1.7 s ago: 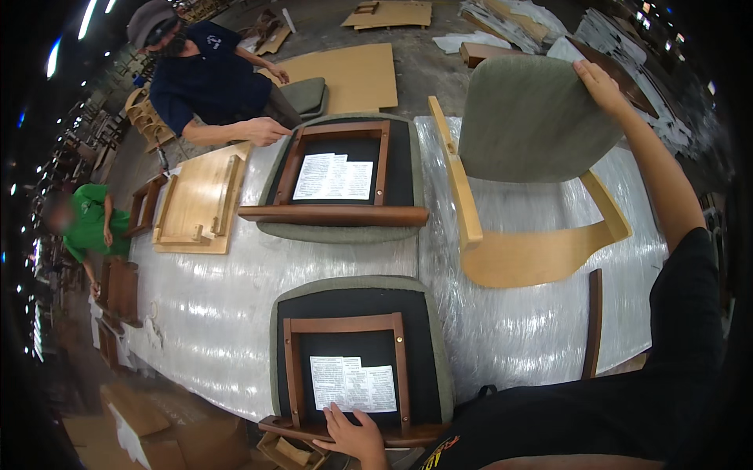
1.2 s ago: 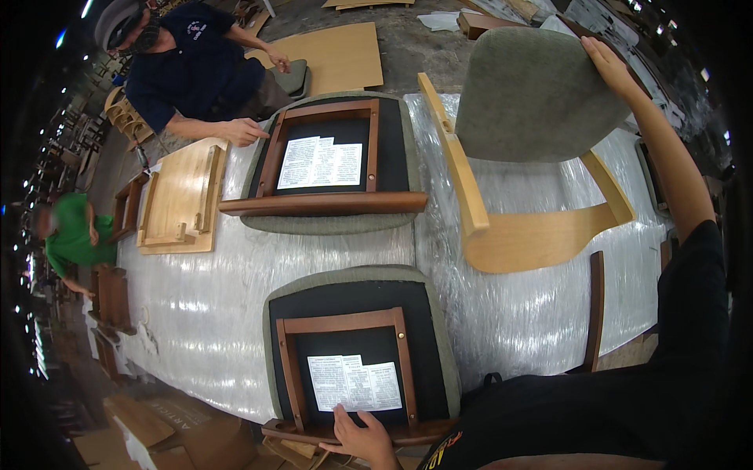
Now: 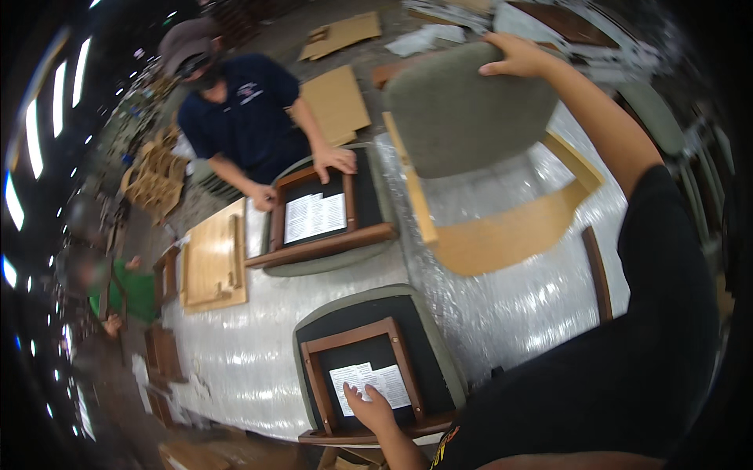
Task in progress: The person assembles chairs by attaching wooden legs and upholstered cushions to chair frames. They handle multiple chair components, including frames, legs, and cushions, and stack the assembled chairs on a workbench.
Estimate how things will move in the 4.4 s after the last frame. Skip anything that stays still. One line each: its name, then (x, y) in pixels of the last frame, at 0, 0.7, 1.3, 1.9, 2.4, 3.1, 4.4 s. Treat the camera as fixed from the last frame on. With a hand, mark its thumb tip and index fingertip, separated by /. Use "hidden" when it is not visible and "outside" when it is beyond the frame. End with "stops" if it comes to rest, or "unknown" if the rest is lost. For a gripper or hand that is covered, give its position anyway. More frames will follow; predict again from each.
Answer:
green cushioned seat with dark wood frame: (471, 112) (493, 103) (509, 130) stops
light wood chair frame: (500, 226) (500, 226) (517, 235) (531, 247) (454, 261) (472, 261) (510, 242)
small taped wooden gauge block: hidden hidden hidden hidden (533, 122) hidden (581, 84)
left hand: (367, 388)/(344, 384) (420, 286)/(406, 280) (412, 239)/(408, 237) (411, 265)/(398, 260) (388, 282)/(374, 284) (393, 285)/(378, 290) (539, 80)/(509, 77)
right hand: (484, 62)/(487, 41) (539, 88)/(549, 65) (588, 204)/(589, 196) (592, 224)/(596, 211) (586, 197)/(587, 199) (463, 151)/(463, 136) (588, 76)/(582, 74)

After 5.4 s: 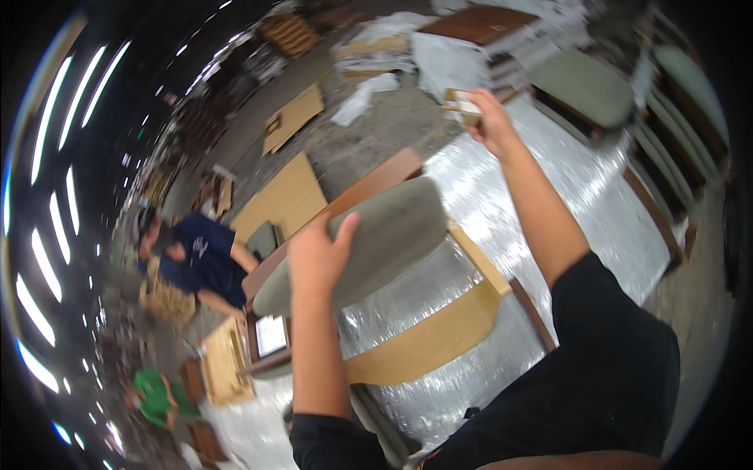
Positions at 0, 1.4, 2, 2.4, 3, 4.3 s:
green cushioned seat with dark wood frame: (365, 241) (334, 267) (316, 243) (453, 108) (534, 181) (508, 218)
small taped wooden gauge block: (462, 108) (255, 275) (313, 332) (304, 355) (358, 378) outside
left hand: (357, 217)/(334, 213) (246, 278)/(244, 268) (306, 326)/(299, 322) (299, 351)/(290, 341) (347, 373)/(330, 365) outside
right hand: (462, 89)/(459, 95) (333, 266)/(317, 229) (295, 205)/(290, 179) (486, 7)/outside (581, 217)/(570, 200) (204, 422)/(208, 402)

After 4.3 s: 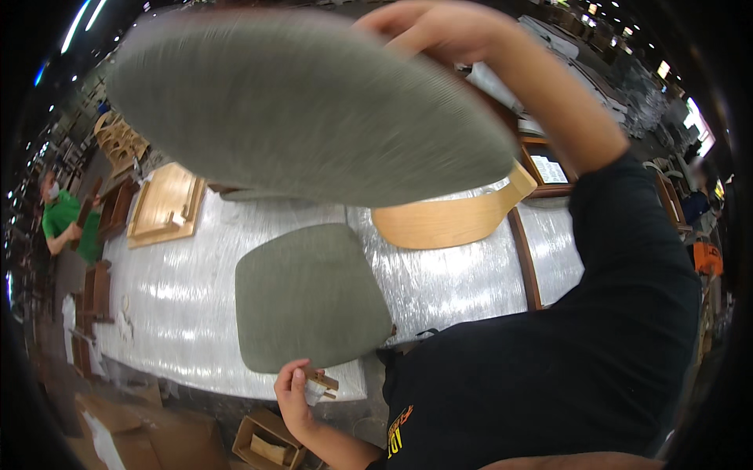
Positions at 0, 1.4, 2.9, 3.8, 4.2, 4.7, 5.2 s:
green cushioned seat with dark wood frame: (312, 108) (432, 111) (425, 105) (424, 96) (420, 99) (428, 95) (426, 102)
small taped wooden gauge block: (319, 387) (414, 190) (392, 176) (398, 174) (398, 173) (399, 171) (402, 168)
left hand: (300, 368)/(305, 361) (405, 180)/(408, 177) (394, 175)/(392, 161) (401, 174)/(399, 159) (401, 176)/(399, 161) (403, 174)/(400, 159) (406, 171)/(403, 155)
right hand: (343, 70)/(352, 67) (445, 64)/(455, 73) (450, 81)/(441, 63) (443, 55)/(435, 43) (430, 54)/(424, 42) (455, 64)/(451, 47) (460, 63)/(453, 53)

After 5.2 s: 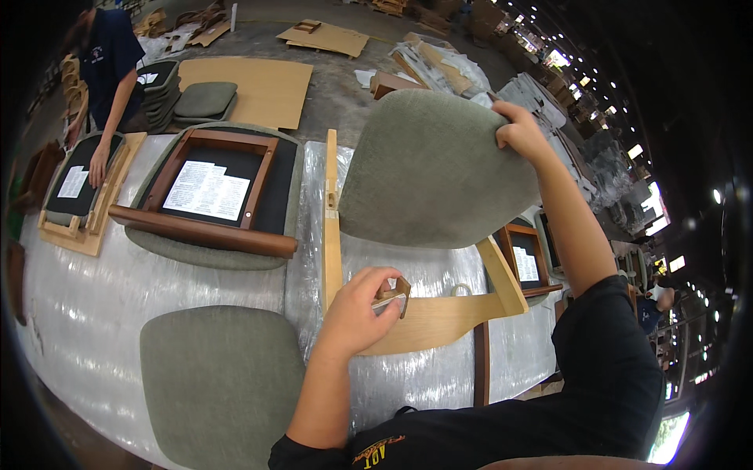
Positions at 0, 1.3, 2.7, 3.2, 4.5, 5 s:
green cushioned seat with dark wood frame: (433, 170) (475, 201) (475, 201) (476, 201) (445, 200) (449, 193)
small taped wooden gauge block: (392, 297) (576, 275) (554, 193) (552, 188) (337, 126) (339, 105)
left hand: (398, 303)/(398, 276) (582, 261)/(581, 237) (558, 193)/(565, 171) (540, 189)/(534, 173) (340, 108)/(343, 122) (346, 89)/(343, 108)
right hand: (507, 143)/(503, 124) (577, 282)/(573, 273) (559, 199)/(550, 194) (555, 193)/(548, 186) (521, 194)/(524, 175) (522, 190)/(525, 173)

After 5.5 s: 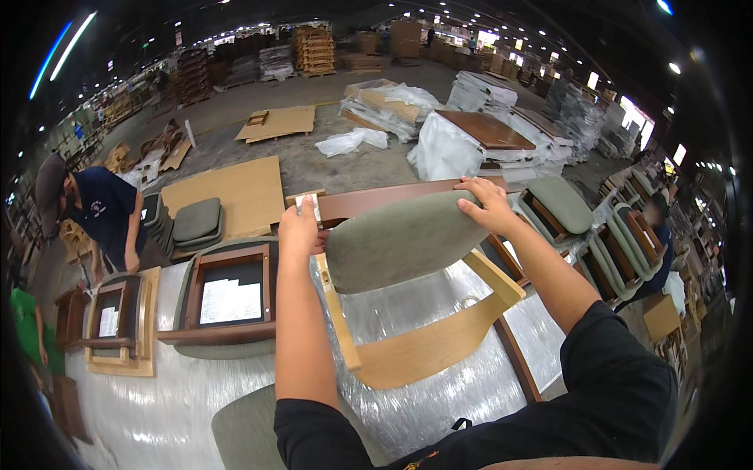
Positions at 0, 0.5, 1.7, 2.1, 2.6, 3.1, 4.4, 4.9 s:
green cushioned seat with dark wood frame: (400, 235) (408, 234) (588, 213) (567, 206) (541, 243) (530, 245) (566, 229) (540, 209)
small taped wooden gauge block: (308, 208) (252, 217) (387, 367) (417, 348) (432, 355) (465, 384) (535, 322) (544, 294)
left hand: (310, 196)/(312, 212) (272, 212)/(275, 220) (390, 354)/(365, 347) (423, 338)/(400, 335) (442, 353)/(421, 349) (472, 387)/(462, 383) (546, 324)/(537, 325) (545, 278)/(515, 283)
right hand: (461, 205)/(460, 190) (432, 223)/(428, 193) (586, 189)/(589, 178) (571, 224)/(572, 216) (562, 272)/(564, 261) (556, 259)/(546, 261) (594, 191)/(600, 196) (545, 158)/(543, 161)

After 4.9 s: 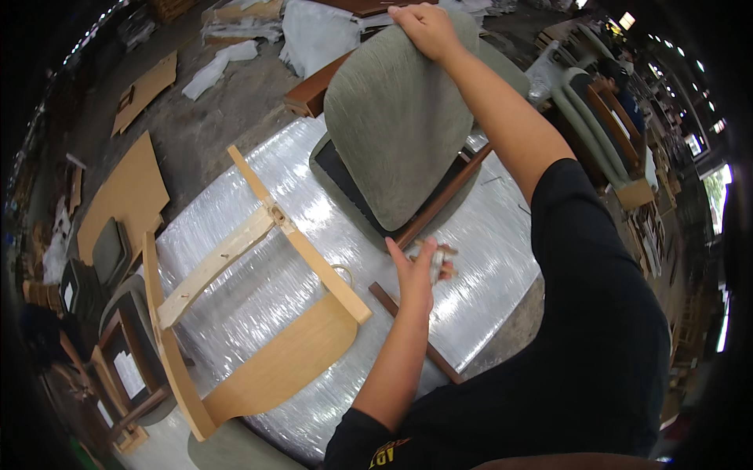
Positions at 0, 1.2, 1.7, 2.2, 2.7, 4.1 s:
green cushioned seat with dark wood frame: (394, 117) (362, 161) (392, 144) (423, 157) (418, 153) (428, 152)
small taped wooden gauge block: (438, 261) (413, 237) (405, 222) (410, 251) (404, 250) (391, 272)
left hand: (431, 241)/(391, 240) (400, 216)/(403, 223) (388, 203)/(398, 205) (382, 229)/(397, 228) (383, 218)/(389, 228) (374, 194)/(367, 191)
right hand: (391, 14)/(395, 20) (384, 94)/(390, 79) (466, 150)/(475, 153) (462, 167)/(476, 170) (462, 151)/(471, 156) (473, 167)/(475, 172)

